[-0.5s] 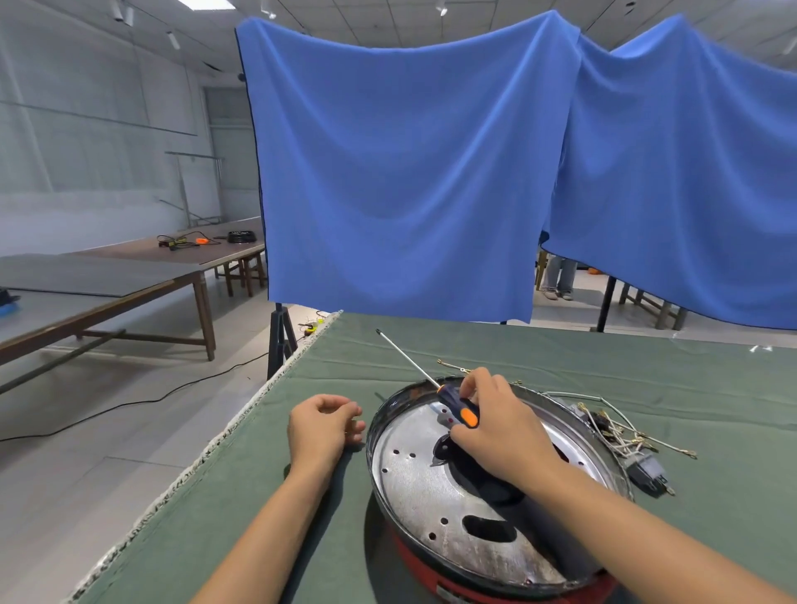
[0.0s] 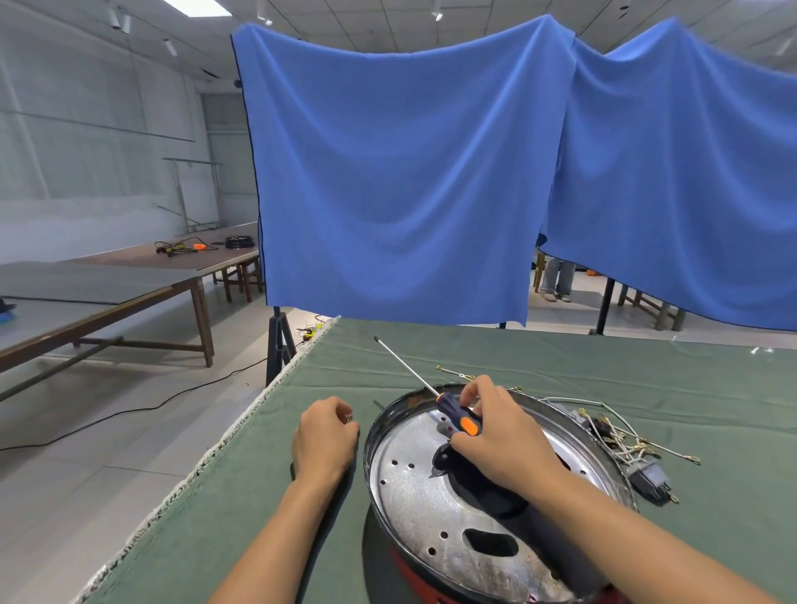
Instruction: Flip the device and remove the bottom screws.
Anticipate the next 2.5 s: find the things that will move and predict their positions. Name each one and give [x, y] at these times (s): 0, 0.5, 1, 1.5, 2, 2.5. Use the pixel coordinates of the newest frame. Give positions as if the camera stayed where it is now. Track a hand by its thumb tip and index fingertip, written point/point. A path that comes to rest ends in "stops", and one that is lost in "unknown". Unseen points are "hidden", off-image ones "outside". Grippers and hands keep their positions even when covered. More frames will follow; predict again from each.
black and orange screwdriver: [450, 406] [504, 385] [622, 452] [767, 595] stops
round perforated metal plate: [493, 496] [499, 490] [488, 480] [494, 412] [615, 417] [783, 479]
red plastic ring housing: [430, 590] [430, 590] [430, 590] [430, 590] [496, 524] [479, 491]
left hand: [350, 421]/[351, 412] [385, 447]/[394, 447] [382, 443]/[385, 451] [376, 404]/[378, 404] [452, 391]/[469, 421] [600, 537]/[573, 533]
right hand: [448, 427]/[460, 403] [503, 408]/[510, 387] [614, 456]/[617, 452] [549, 416]/[568, 432] [550, 479]/[587, 482] [682, 481]/[720, 506]

